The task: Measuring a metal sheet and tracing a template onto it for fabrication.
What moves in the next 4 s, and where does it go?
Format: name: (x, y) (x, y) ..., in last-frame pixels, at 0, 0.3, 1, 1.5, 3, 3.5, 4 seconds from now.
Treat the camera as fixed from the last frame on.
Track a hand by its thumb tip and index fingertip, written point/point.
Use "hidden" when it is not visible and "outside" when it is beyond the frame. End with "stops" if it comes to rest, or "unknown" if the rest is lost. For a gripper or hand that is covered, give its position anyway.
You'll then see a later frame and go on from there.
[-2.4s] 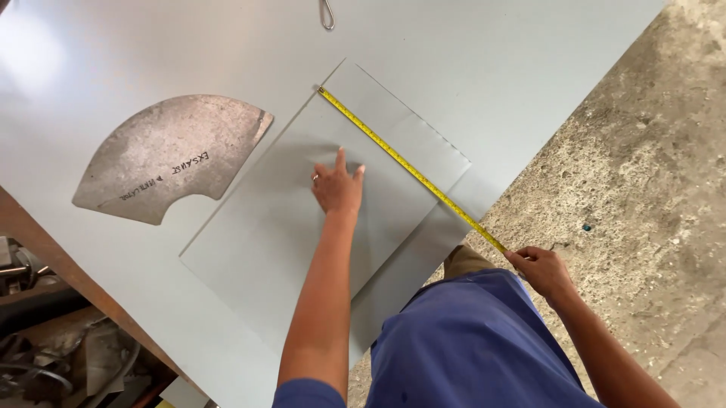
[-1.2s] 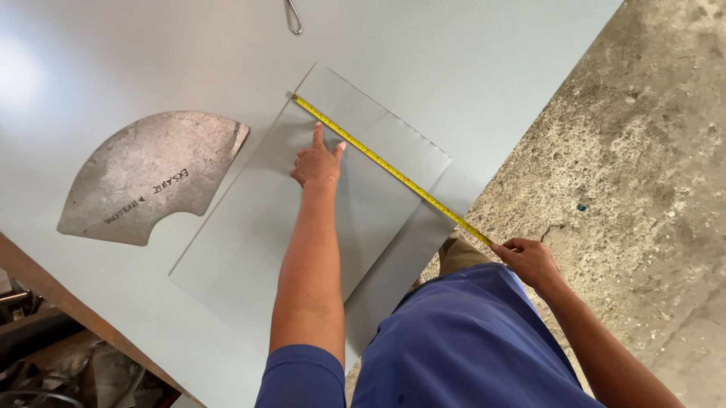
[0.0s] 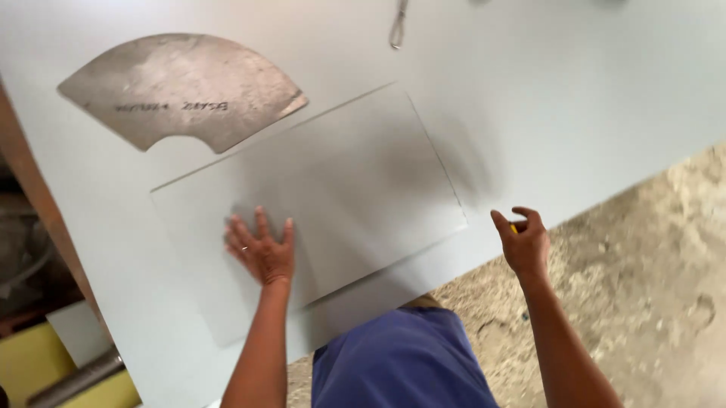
yellow and black tape measure: (516, 229) (476, 132) (475, 139) stops
fan-shaped metal template: (181, 87) (181, 87) (200, 90) (281, 85) (318, 220) (298, 212) (297, 209)
left hand: (295, 221)/(264, 205) (268, 216)/(228, 216) (272, 215)/(233, 214) (276, 217)/(236, 214) (228, 329)/(233, 329) (225, 333)/(223, 338) (225, 333)/(225, 337)
right hand: (493, 215)/(516, 211) (461, 136)/(484, 121) (278, 111)/(294, 66) (356, 104)/(350, 100) (341, 262)/(345, 266) (320, 260)/(336, 268) (322, 256)/(325, 207)

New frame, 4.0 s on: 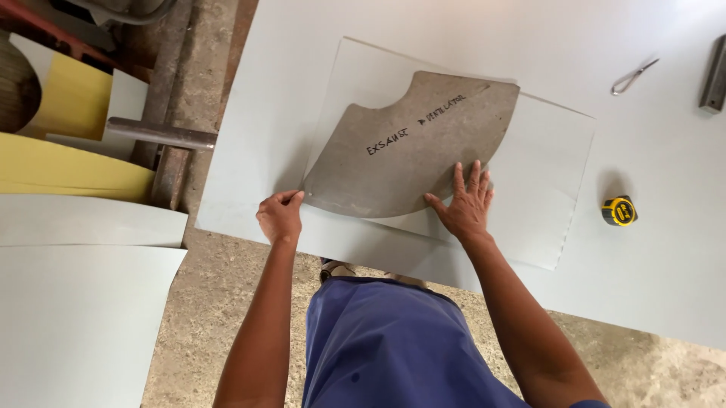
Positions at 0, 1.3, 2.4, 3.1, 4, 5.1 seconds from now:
fan-shaped metal template: (415, 148) (416, 155) (421, 141) (434, 139) (434, 138) (443, 166)
left hand: (300, 194)/(295, 198) (297, 196)/(292, 202) (371, 173)/(353, 144) (383, 163)/(368, 134) (382, 163)/(370, 128) (377, 201)/(352, 192)
right hand: (426, 198)/(460, 163) (425, 206)/(460, 173) (416, 208)/(455, 180) (447, 199)/(484, 173) (451, 198)/(486, 174) (492, 192)/(529, 174)

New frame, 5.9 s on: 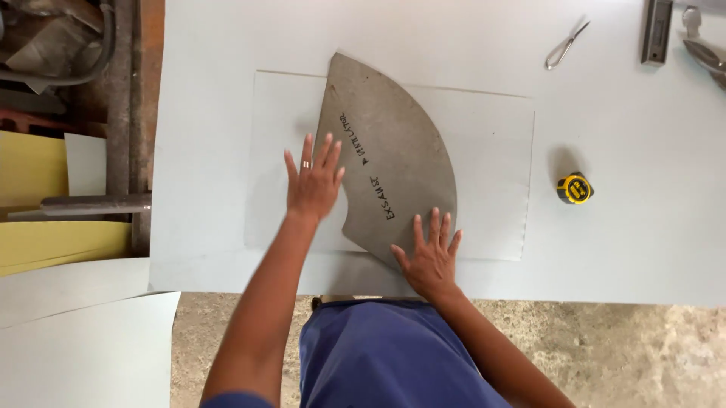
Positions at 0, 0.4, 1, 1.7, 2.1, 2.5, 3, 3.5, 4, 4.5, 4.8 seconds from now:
fan-shaped metal template: (391, 162) (375, 172) (384, 182) (385, 167) (382, 170) (379, 168) (380, 168) (375, 167) stops
left hand: (341, 171)/(337, 145) (336, 235)/(328, 212) (310, 223)/(285, 194) (303, 206)/(280, 178) (305, 206)/(282, 177) (305, 206)/(281, 177) (309, 208)/(282, 178) (306, 207)/(278, 180) (306, 198)/(271, 169) stops
right hand: (397, 241)/(425, 209) (434, 210)/(448, 183) (445, 229)/(477, 195) (446, 212)/(478, 178) (442, 236)/(480, 189) stops

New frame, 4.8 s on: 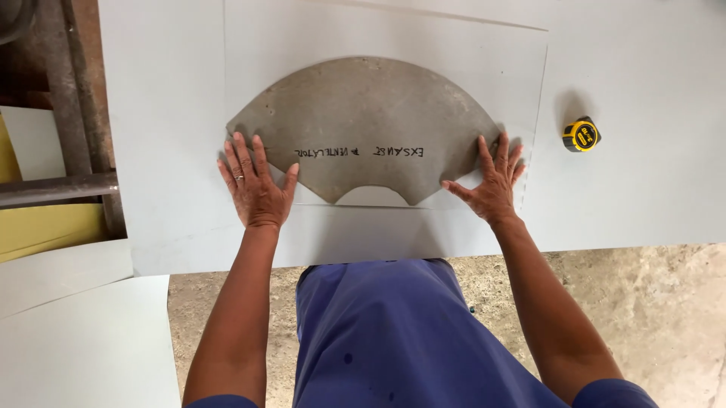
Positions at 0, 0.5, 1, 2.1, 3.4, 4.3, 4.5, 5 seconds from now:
yellow and black tape measure: (581, 135) (581, 135) (581, 135) (581, 135) (585, 131) (460, 248) (431, 272) (390, 266)
metal scriber with loop handle: hidden hidden hidden outside (436, 125) stops
left hand: (297, 167)/(254, 135) (298, 166)/(257, 134) (298, 166)/(259, 133) (323, 153)/(259, 129) (331, 146)/(303, 107) (384, 78)/(372, 85) (373, 63)/(357, 45) (376, 129)/(377, 107)
right hand: (441, 192)/(479, 138) (443, 194)/(480, 142) (444, 193)/(484, 142) outside (558, 146)/(595, 127) (442, 248)/(443, 241) (427, 258)/(418, 261) (391, 244)/(380, 251)

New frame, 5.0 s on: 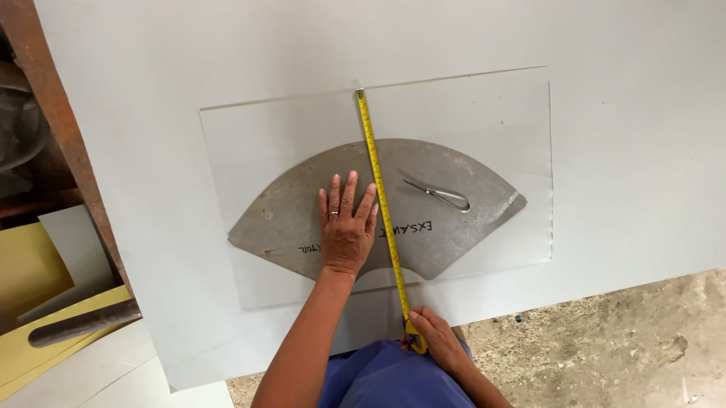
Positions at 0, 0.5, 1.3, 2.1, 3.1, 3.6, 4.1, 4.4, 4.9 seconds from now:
yellow and black tape measure: (416, 337) (402, 337) (621, 122) stops
metal scriber with loop handle: (438, 195) (438, 195) (438, 195) (325, 183) (219, 220) (223, 226) (248, 192) (317, 148) (450, 146)
left hand: (375, 205)/(372, 183) (364, 204)/(356, 180) (374, 200)/(356, 179) (341, 243)/(261, 211) (339, 242)/(259, 209) (342, 240)/(258, 210) stops
right hand: (414, 311)/(404, 316) (401, 313)/(391, 318) (546, 135)/(574, 113) (338, 185)/(320, 170) (228, 220)/(231, 217) (240, 210)/(248, 211) (266, 176)/(274, 180) (328, 134)/(338, 143) (465, 145)/(455, 143)

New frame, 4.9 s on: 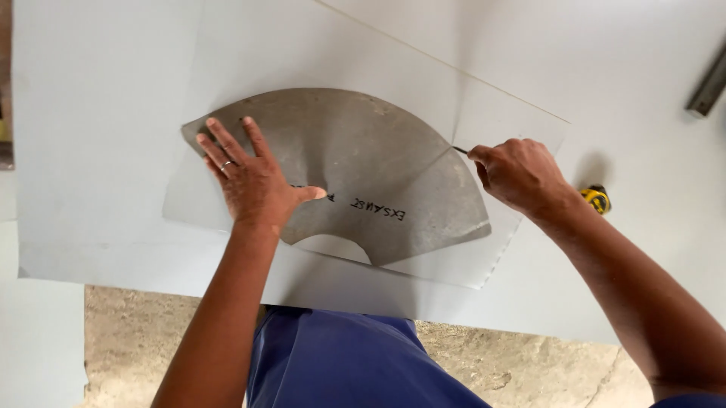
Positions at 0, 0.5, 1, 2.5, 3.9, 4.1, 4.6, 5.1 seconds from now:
metal scriber with loop handle: (470, 154) (461, 113) (402, 96) (499, 242) (440, 253) (407, 265) (374, 274) (353, 262)
left hand: (325, 193)/(240, 113) (336, 193)/(253, 115) (406, 239)/(437, 155) (413, 239)/(438, 153) (415, 237)/(440, 155) stops
right hand: (482, 160)/(471, 154) (466, 121)/(458, 112) (410, 97)/(398, 93) (503, 252)/(497, 248) (433, 269)/(430, 273) (394, 284)/(400, 280) (358, 289)/(371, 280) (347, 277)/(354, 268)

